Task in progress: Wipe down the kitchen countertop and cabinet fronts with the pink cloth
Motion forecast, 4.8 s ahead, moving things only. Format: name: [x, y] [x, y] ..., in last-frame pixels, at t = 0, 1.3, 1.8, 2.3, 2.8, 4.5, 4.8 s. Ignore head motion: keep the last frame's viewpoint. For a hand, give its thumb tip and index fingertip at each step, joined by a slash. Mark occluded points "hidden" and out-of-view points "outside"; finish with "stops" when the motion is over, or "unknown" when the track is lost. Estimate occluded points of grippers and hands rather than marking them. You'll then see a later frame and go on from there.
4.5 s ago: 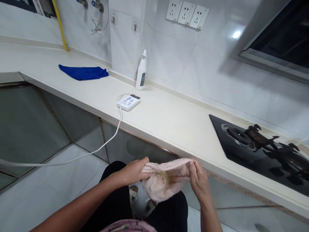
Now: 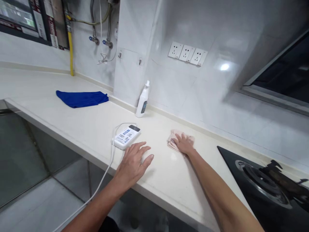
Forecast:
pink cloth: [180, 140] [175, 156] [134, 180] [133, 178] [126, 172] [111, 168] [118, 166]
left hand: [150, 156]/[150, 149] [154, 156]/[155, 149] [124, 175]/[132, 166] [132, 188]/[134, 168] [129, 181]/[132, 167] [110, 181]/[116, 159] [123, 178]/[127, 162]
right hand: [173, 138]/[176, 134] [167, 155]/[170, 147] [111, 190]/[111, 167] [178, 192]/[181, 174] unknown

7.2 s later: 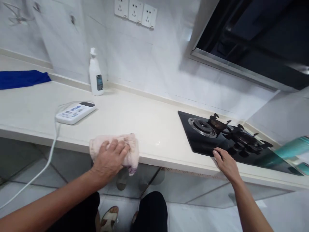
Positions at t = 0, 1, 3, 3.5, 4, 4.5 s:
pink cloth: [117, 150] [185, 163] [263, 168] [223, 150] [169, 139] [182, 151]
left hand: [120, 157]/[128, 147] [173, 171]/[184, 162] unknown
right hand: [214, 152]/[213, 150] [178, 172]/[175, 157] [256, 160]/[261, 160] [217, 142]/[218, 143] [167, 141]/[165, 135] [181, 156]/[181, 146]

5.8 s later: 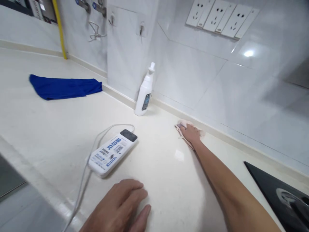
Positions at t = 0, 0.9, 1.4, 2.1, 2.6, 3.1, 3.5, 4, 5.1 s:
pink cloth: [187, 133] outside outside [222, 154] [191, 175] outside [221, 231] [220, 154] outside
left hand: [145, 209]/[150, 197] [123, 190]/[133, 176] [139, 203]/[146, 196] [144, 203]/[146, 189] [149, 202]/[147, 186] [146, 205]/[144, 194] [147, 207]/[145, 185] [136, 194]/[140, 178] [149, 205]/[148, 185]
right hand: [182, 127]/[185, 126] outside/[119, 203] outside/[145, 227] [219, 147]/[222, 144] [183, 167]/[188, 156] outside [215, 219]/[206, 189] [220, 147]/[220, 143] outside

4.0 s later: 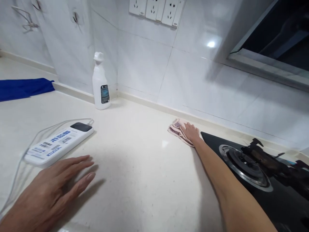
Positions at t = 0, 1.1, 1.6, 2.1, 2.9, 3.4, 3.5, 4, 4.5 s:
pink cloth: [182, 132] outside [114, 212] outside [207, 206] [187, 138] [177, 131] [120, 127] [95, 152]
left hand: [85, 177]/[94, 164] [92, 180]/[98, 167] [92, 179]/[98, 167] [91, 177]/[96, 167] [92, 182]/[97, 169] [83, 184]/[86, 172] [82, 184]/[85, 173] [70, 186]/[77, 177] outside/[20, 171]
right hand: [181, 127]/[183, 124] outside/[210, 204] outside/[101, 200] outside/[172, 217] [207, 217]/[198, 196] [183, 138]/[185, 132] [174, 129]/[176, 124] [114, 131]/[118, 123] [79, 164]/[91, 147]

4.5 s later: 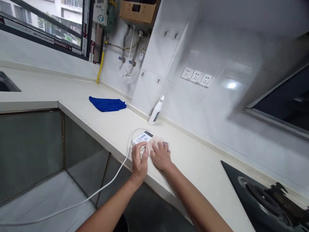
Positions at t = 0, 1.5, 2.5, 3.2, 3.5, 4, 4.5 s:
pink cloth: [157, 148] [163, 165] [202, 160] [187, 203] [206, 217] [212, 202] [206, 175]
left hand: [145, 149]/[146, 144] [164, 161]/[165, 153] [167, 160]/[164, 157] [164, 161]/[162, 160] stops
right hand: [151, 152]/[153, 145] [162, 168]/[158, 158] [198, 160]/[199, 155] outside/[185, 204] [222, 225]/[213, 206] [230, 195]/[229, 188] [202, 181]/[205, 169]

